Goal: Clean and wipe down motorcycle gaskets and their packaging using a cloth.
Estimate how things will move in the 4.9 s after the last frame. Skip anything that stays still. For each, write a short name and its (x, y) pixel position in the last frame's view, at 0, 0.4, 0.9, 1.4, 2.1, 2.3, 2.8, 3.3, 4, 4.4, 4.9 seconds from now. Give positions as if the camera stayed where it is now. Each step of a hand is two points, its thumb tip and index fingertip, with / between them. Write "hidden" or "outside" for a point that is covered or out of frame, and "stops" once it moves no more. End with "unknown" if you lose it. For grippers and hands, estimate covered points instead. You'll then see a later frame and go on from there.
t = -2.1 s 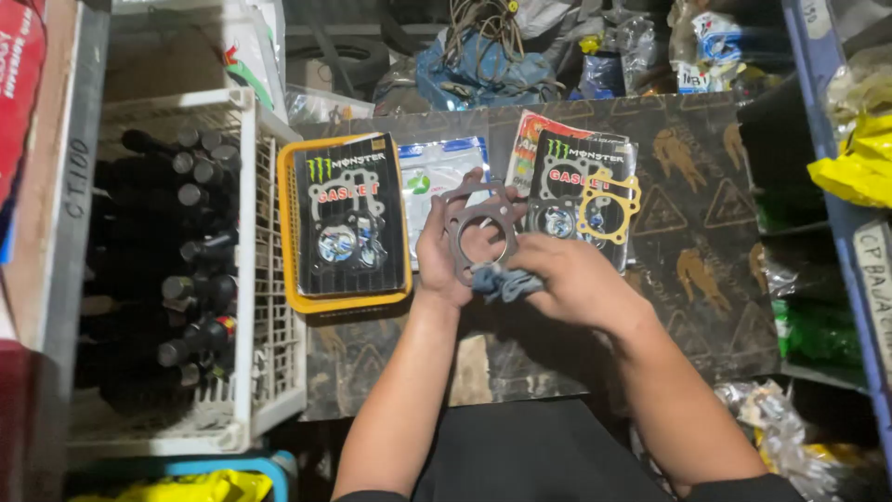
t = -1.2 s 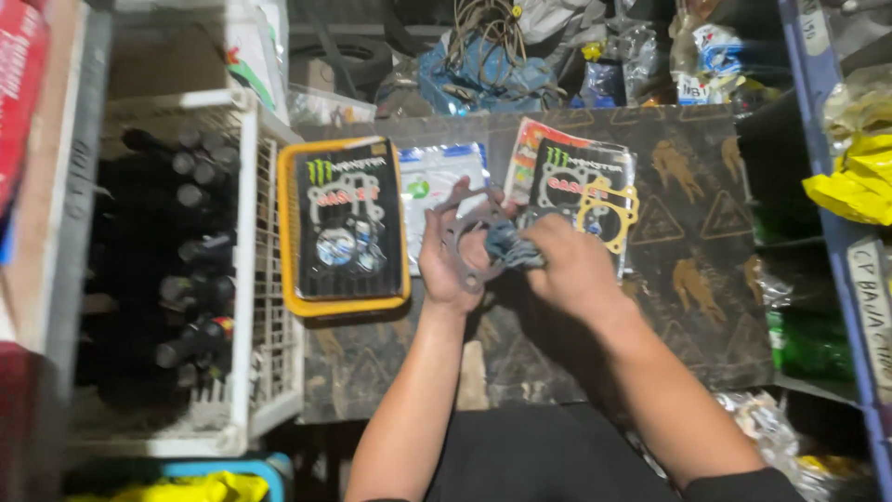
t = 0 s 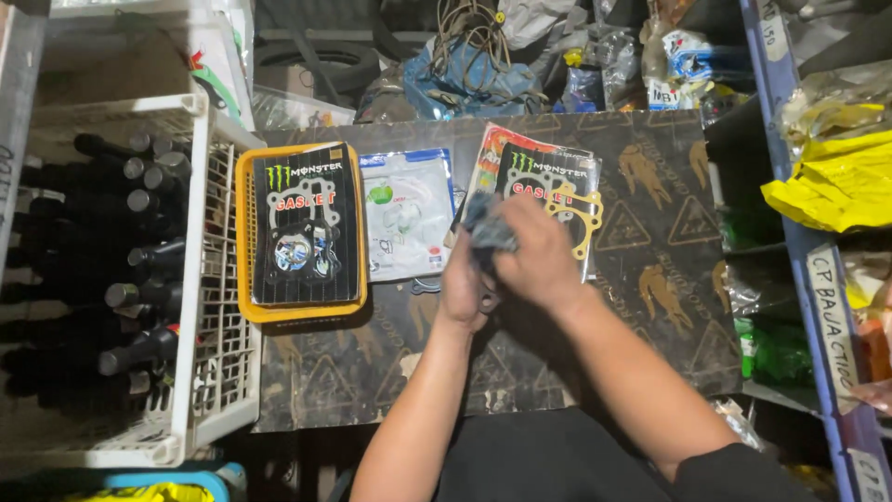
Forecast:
dark brown gasket: (484, 276) (449, 264) (436, 239) (474, 260) (417, 237) (401, 237) (430, 253) (433, 257) (418, 274) (457, 256) (473, 250)
blue-grey cloth: (488, 226) (469, 222) (439, 271) (498, 275) (425, 270) (407, 269) (453, 257) (458, 250) (435, 247) (473, 248) (509, 220)
left hand: (456, 225)/(496, 231) (414, 226)/(447, 210) (406, 219)/(446, 196) (426, 230)/(461, 201) (377, 217)/(416, 192) (364, 207)/(409, 185) (388, 223)/(426, 195) (393, 225)/(442, 211) (390, 225)/(433, 206) (412, 219)/(465, 199) (428, 215)/(454, 203)
right hand: (504, 246)/(492, 217) (488, 247)/(478, 211) (461, 296)/(440, 259) (534, 296)/(513, 257) (450, 287)/(425, 257) (416, 287)/(397, 263) (474, 269)/(448, 240) (478, 262)/(463, 245) (441, 270)/(434, 238) (490, 266)/(475, 233) (507, 247)/(505, 230)

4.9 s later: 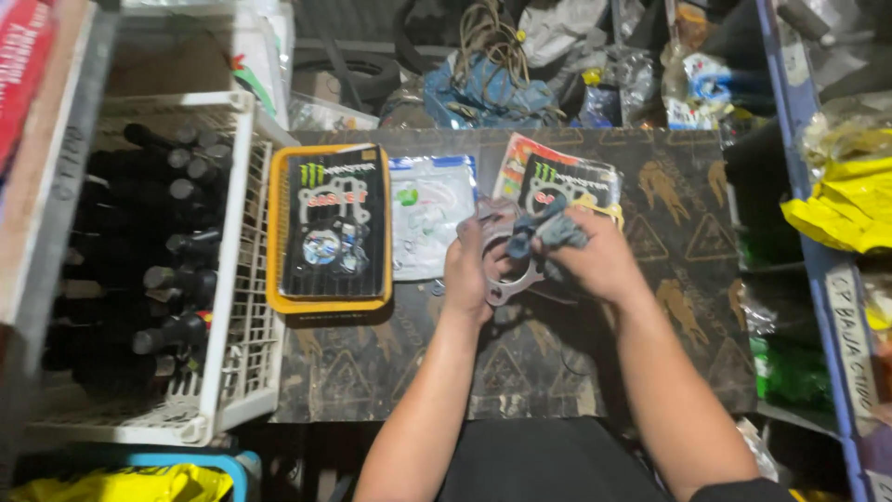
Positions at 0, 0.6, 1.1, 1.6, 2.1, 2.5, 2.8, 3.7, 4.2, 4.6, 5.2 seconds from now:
dark brown gasket: (507, 257) (471, 231) (504, 238) (535, 259) (493, 266) (462, 253) (512, 246) (327, 234) stops
yellow gasket: (605, 213) (605, 213) (605, 213) (605, 213) (605, 213) (605, 213) (605, 213) (605, 213) (605, 213) (605, 213) (565, 228)
blue-grey cloth: (546, 229) (464, 274) (505, 275) (565, 253) (525, 216) (476, 244) (548, 238) (423, 215) (500, 233) (605, 237) (573, 254)
left hand: (466, 220)/(491, 210) (441, 224)/(475, 218) (467, 214)/(520, 209) (495, 220)/(543, 211) (450, 222)/(492, 212) (428, 207)/(471, 209) (454, 200)/(499, 193) (378, 234)/(360, 212) (471, 228)/(464, 207) (553, 236)/(531, 205) (559, 236)/(542, 214)
right hand: (543, 255)/(543, 239) (451, 287)/(449, 260) (521, 296)/(492, 267) (580, 269)/(562, 237) (533, 241)/(527, 206) (488, 265)/(475, 238) (524, 240)/(536, 229) (402, 231)/(411, 224) (490, 243)/(489, 233) (610, 250)/(618, 222) (579, 277)/(576, 238)

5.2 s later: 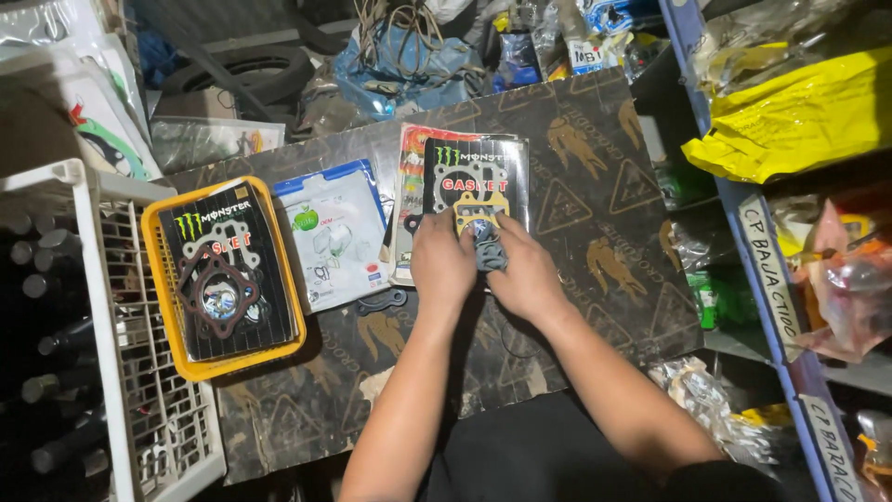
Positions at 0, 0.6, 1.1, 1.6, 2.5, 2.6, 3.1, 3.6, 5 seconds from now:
yellow gasket: (481, 220) (423, 238) (414, 270) (409, 258) (383, 269) (394, 258) (403, 250) (342, 265) (391, 263)
blue-grey cloth: (489, 251) (431, 280) (456, 293) (412, 297) (377, 293) (379, 323) (430, 319) (390, 300) (408, 268)
left hand: (471, 235)/(450, 214) (403, 247)/(406, 238) (356, 265)/(383, 272) (364, 285)/(388, 237) (331, 266)/(363, 223) (335, 259)/(365, 217) (337, 253)/(369, 202) (265, 270)/(301, 215) (342, 259)/(384, 222)
right hand: (498, 274)/(490, 233) (412, 281)/(417, 256) (420, 301)/(431, 289) (411, 310)/(402, 300) (386, 311)/(367, 290) (399, 339)/(364, 319) (452, 328)/(406, 305) (409, 319)/(376, 291) (432, 285)/(400, 255)

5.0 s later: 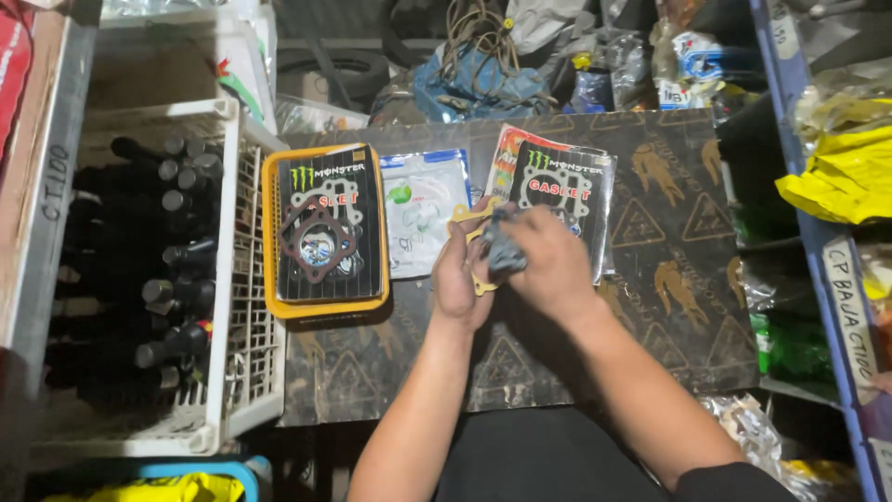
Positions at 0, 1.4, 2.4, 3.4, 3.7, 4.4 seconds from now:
yellow gasket: (475, 243) (484, 254) (448, 275) (440, 263) (438, 259) (469, 256)
blue-grey cloth: (503, 244) (505, 237) (469, 248) (518, 261) (472, 262) (491, 248)
left hand: (448, 223)/(486, 200) (472, 217)/(507, 206) (436, 227)/(471, 234) (478, 225)/(485, 193) (402, 229)/(463, 203) (440, 220)/(493, 198)
right hand: (520, 265)/(500, 231) (499, 242)/(494, 225) (473, 260)/(461, 224) (493, 273)/(507, 258) (453, 268)/(462, 263) (502, 268)/(485, 241)

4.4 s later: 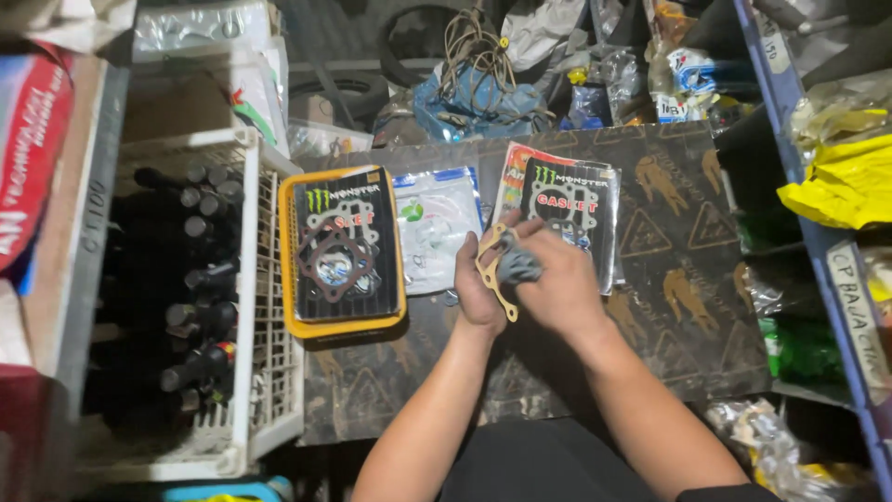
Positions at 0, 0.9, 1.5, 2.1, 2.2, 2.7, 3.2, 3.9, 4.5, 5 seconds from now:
yellow gasket: (495, 269) (467, 284) (528, 266) (505, 272) (501, 272) (481, 264) (519, 288) (515, 272) (511, 258) (512, 259)
blue-grey cloth: (517, 261) (483, 270) (553, 239) (525, 264) (523, 262) (510, 240) (520, 250) (507, 248) (536, 233) (536, 229)
left hand: (464, 236)/(514, 211) (444, 244)/(487, 220) (496, 234)/(529, 208) (493, 236)/(523, 215) (475, 236)/(513, 218) (450, 223)/(491, 205) (488, 220)/(525, 199) (471, 213)/(511, 196) (483, 215)/(516, 200) (483, 211)/(516, 193)
right hand: (529, 279)/(511, 254) (490, 287)/(469, 264) (565, 268)/(547, 230) (542, 279)/(514, 255) (536, 281)/(508, 252) (519, 265)/(503, 232) (540, 275)/(510, 242) (530, 272)/(494, 238) (555, 257)/(532, 224) (547, 252)/(525, 226)

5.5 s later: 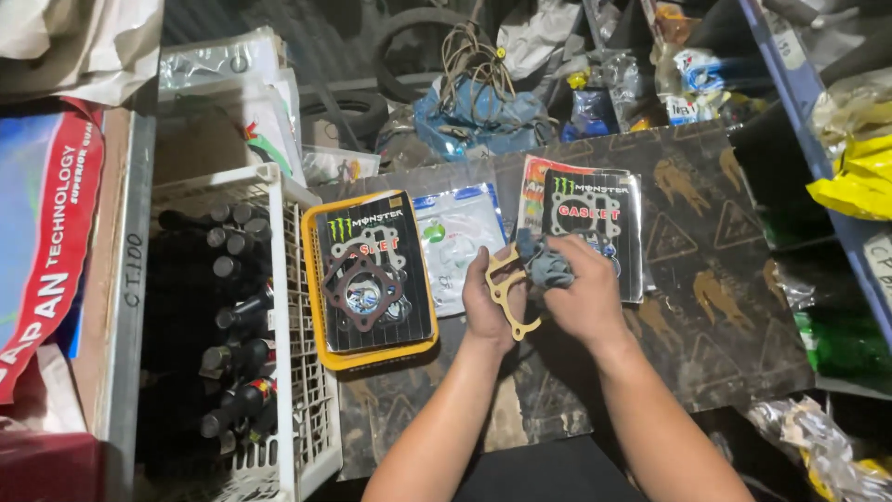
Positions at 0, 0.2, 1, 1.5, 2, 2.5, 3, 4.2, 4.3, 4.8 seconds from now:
yellow gasket: (511, 290) (510, 284) (519, 288) (507, 305) (551, 289) (533, 274) (513, 286) (504, 275) (510, 276) (547, 278)
blue-grey cloth: (545, 264) (538, 266) (553, 256) (524, 286) (575, 271) (551, 285) (533, 307) (531, 290) (527, 288) (572, 279)
left hand: (481, 250)/(518, 239) (480, 246)/(519, 231) (491, 257)/(518, 237) (487, 256)/(522, 240) (528, 257)/(556, 236) (508, 253)/(543, 239) (481, 251)/(526, 232) (475, 244)/(517, 232) (481, 243)/(526, 233) (517, 247)/(557, 225)
right hand: (558, 291)/(539, 245) (551, 293)/(533, 250) (565, 280)/(546, 245) (535, 313)/(515, 276) (590, 299)/(569, 258) (565, 307)/(534, 278) (516, 321)/(516, 308) (545, 314)/(514, 278) (542, 310)/(511, 274) (578, 299)/(552, 277)

